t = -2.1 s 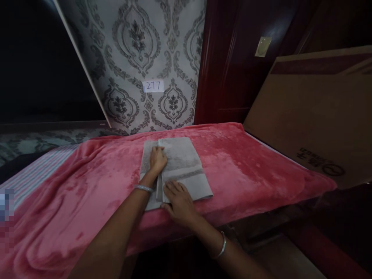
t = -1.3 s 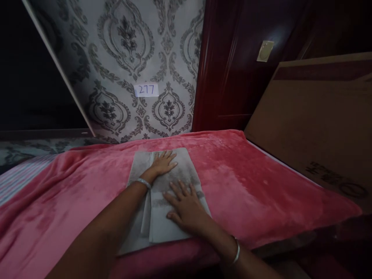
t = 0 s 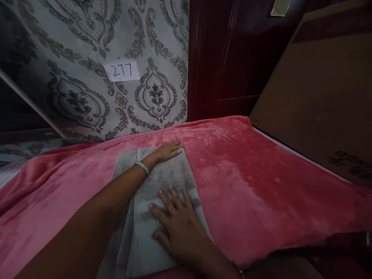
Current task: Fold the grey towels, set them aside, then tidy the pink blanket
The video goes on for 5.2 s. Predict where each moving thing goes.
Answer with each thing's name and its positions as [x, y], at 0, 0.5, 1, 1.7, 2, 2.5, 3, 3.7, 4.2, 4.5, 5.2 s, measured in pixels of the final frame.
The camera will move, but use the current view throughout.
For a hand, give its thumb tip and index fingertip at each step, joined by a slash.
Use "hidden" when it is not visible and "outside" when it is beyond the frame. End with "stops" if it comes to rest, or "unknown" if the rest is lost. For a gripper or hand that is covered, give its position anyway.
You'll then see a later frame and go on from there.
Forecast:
folded grey towel: [156, 196] [156, 196] [156, 196] [156, 196] [156, 196] [156, 196] [156, 196] [156, 196] [156, 196] [156, 196] [151, 204]
left hand: [179, 152]/[183, 146] [168, 156]/[172, 149] [160, 158]/[163, 149] [163, 178]/[171, 169] [166, 187]/[173, 171] [159, 158]/[159, 148] [185, 174]/[189, 160] [175, 149]/[176, 141] [154, 171]/[158, 159] [156, 165]/[157, 154] [119, 261]/[132, 246]
right hand: [151, 237]/[148, 207] [150, 234]/[147, 209] [132, 250]/[131, 216] [132, 253]/[130, 222] [130, 274]/[126, 236] [126, 277]/[124, 235] [144, 271]/[140, 229] [144, 271]/[139, 230] [126, 277]/[124, 234] [133, 269]/[127, 233] [160, 214]/[155, 197]

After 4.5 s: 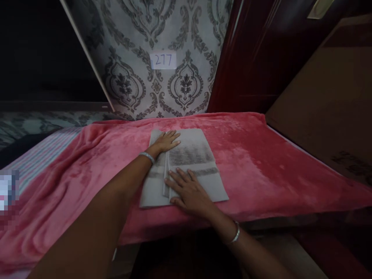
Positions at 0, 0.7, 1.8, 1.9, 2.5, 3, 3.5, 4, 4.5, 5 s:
left hand: [180, 141]/[179, 134] [161, 193]/[168, 188] [161, 194]/[169, 191] [161, 194]/[168, 192] [161, 196]/[169, 195] [162, 199]/[165, 202] [163, 156]/[167, 149] [163, 138]/[162, 132] [171, 144]/[172, 136] [172, 140]/[174, 133]
right hand: [170, 200]/[164, 180] [188, 171]/[183, 161] [172, 132]/[170, 131] [171, 132]/[170, 132] [170, 133]/[169, 128] [162, 152]/[163, 143] [148, 190]/[144, 173] [146, 190]/[142, 172] [148, 198]/[142, 177] [149, 206]/[142, 182]

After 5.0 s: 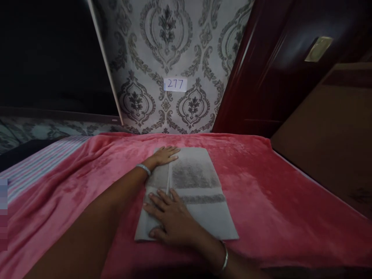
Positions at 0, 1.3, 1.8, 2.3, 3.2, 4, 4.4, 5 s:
folded grey towel: [184, 186] [184, 186] [183, 184] [187, 189] [185, 200] stops
left hand: [177, 158]/[179, 150] [163, 154]/[160, 147] [152, 175]/[149, 173] [164, 191]/[160, 171] [206, 178]/[209, 168] [203, 170]/[206, 164] [183, 168]/[187, 159] [184, 164]/[184, 153]
right hand: [146, 238]/[142, 206] [148, 237]/[143, 207] [212, 187]/[212, 173] [215, 189]/[217, 171] [194, 236]/[190, 208] [194, 233]/[190, 207] [172, 244]/[166, 215] [176, 240]/[168, 215]

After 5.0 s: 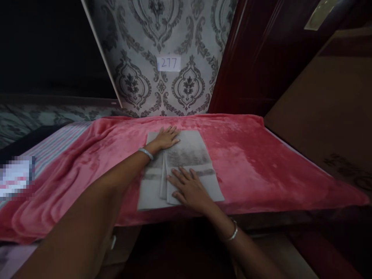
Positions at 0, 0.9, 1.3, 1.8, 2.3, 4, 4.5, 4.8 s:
left hand: [179, 141]/[179, 132] [169, 181]/[173, 166] [163, 188]/[168, 173] [150, 173]/[147, 162] [149, 174]/[148, 161] [150, 140]/[149, 142] stops
right hand: [173, 194]/[166, 178] [176, 203]/[171, 184] [179, 205]/[173, 188] [214, 176]/[214, 165] [205, 162]/[207, 153] [202, 142]/[201, 146] [198, 137]/[199, 142] [199, 137]/[199, 142]

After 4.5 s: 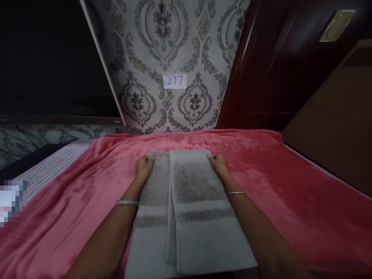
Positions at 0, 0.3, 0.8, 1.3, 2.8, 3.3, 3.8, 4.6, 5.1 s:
folded grey towel: [186, 198] [186, 198] [185, 196] [184, 196] [183, 187] [184, 191] [186, 195] [183, 197] [183, 193]
left hand: [153, 158]/[152, 164] [154, 158]/[152, 164] [155, 160]/[153, 159] [155, 163]/[151, 164] [154, 179]/[152, 179] [149, 201]/[144, 188] [151, 211]/[143, 190] [179, 229]/[179, 218] [177, 221]/[175, 222]
right hand: [208, 156]/[209, 161] [209, 156]/[209, 161] [208, 157]/[209, 159] [207, 158]/[209, 158] [217, 180]/[217, 180] [225, 196]/[225, 191] [231, 211]/[229, 196] [180, 249]/[183, 216] [195, 231]/[196, 206]

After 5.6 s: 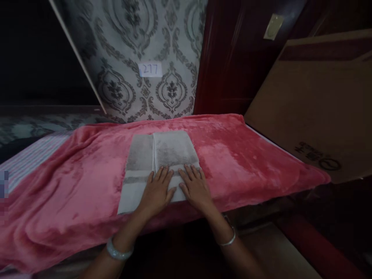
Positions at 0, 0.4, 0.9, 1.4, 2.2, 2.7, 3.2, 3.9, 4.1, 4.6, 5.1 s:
left hand: [173, 188]/[174, 173] [174, 166]/[178, 158] [171, 146]/[169, 138] [171, 142]/[167, 135] [167, 142]/[165, 136] [155, 194]/[161, 174] [155, 195]/[162, 174] [155, 191]/[161, 175] [155, 190]/[161, 175] [156, 189]/[162, 174] [135, 186]/[149, 179]
right hand: [181, 184]/[178, 171] [177, 171]/[172, 163] [166, 181]/[162, 169] [176, 145]/[172, 138] [174, 142]/[176, 136] [141, 154]/[136, 149] [135, 148]/[133, 143] [154, 156]/[151, 149] [153, 155]/[150, 147] [196, 176]/[189, 168] [209, 182]/[200, 168]

